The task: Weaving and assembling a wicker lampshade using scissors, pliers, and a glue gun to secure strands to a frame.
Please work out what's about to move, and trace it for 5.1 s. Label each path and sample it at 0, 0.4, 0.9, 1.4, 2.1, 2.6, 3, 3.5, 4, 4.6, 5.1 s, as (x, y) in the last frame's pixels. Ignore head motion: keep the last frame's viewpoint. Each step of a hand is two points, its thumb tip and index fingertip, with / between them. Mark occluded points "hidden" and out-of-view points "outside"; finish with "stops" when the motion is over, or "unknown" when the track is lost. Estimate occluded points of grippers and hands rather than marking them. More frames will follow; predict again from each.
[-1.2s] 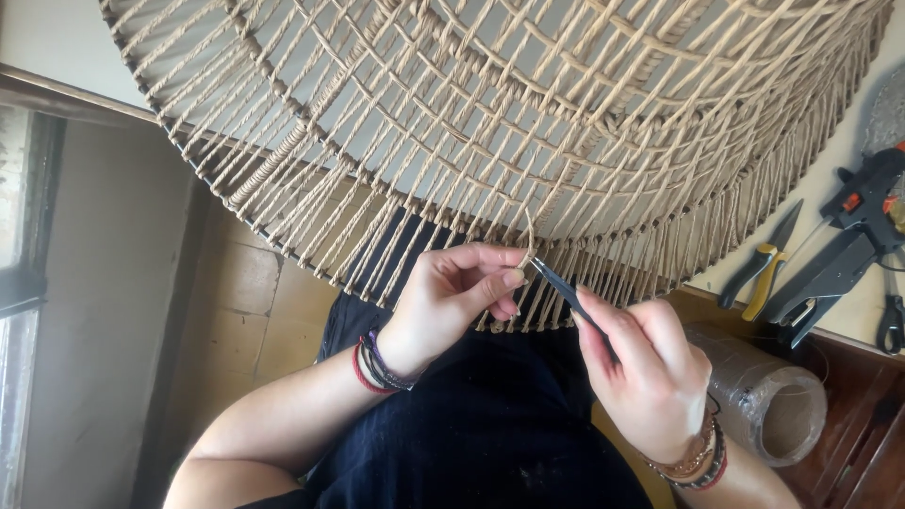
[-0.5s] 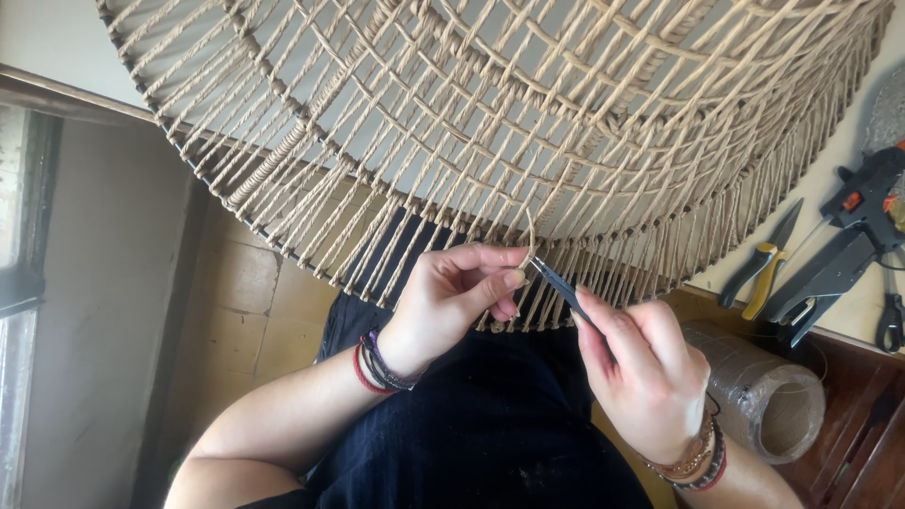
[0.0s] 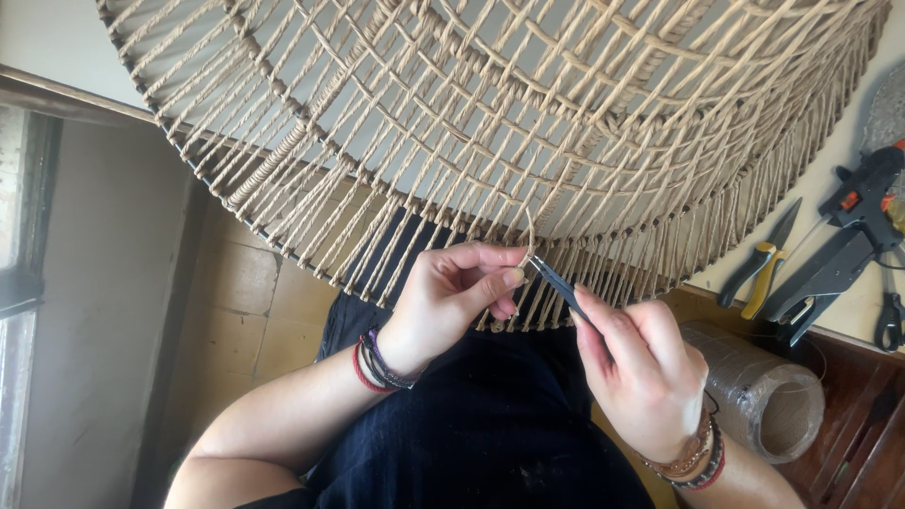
black tweezers: (570, 297) (569, 297) (569, 292) (567, 278) (604, 296) (588, 298) (587, 297) (584, 295) (580, 298) (574, 300) (571, 299)
left hand: (518, 279)/(527, 254) (517, 279)/(527, 255) (516, 276)/(525, 252) (508, 260)/(520, 242) (492, 263)/(491, 249) (472, 243)/(505, 242) (494, 262)/(507, 246) (495, 260)/(507, 250) (520, 280)/(524, 249) (514, 274)/(523, 256) (516, 274)/(523, 254)
right hand: (581, 312)/(579, 294) (581, 311)/(581, 294) (583, 314)/(580, 290) (578, 299)/(579, 279) (605, 304)/(604, 280) (581, 302)/(581, 278) (583, 305)/(581, 278) (577, 303)/(576, 279) (576, 304)/(576, 278) (583, 313)/(584, 294) (580, 311)/(580, 294)

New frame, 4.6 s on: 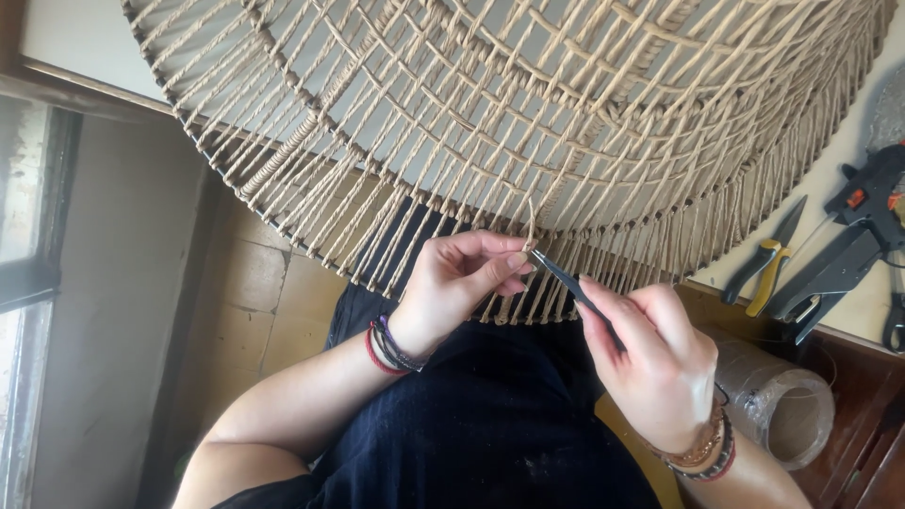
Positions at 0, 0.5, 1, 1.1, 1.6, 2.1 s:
black tweezers: (577, 290) (574, 288) (575, 279) (573, 276) (568, 267) (568, 269)
right hand: (586, 303)/(587, 284) (583, 301)/(583, 283) (585, 297)/(582, 275) (584, 292)/(581, 272) stops

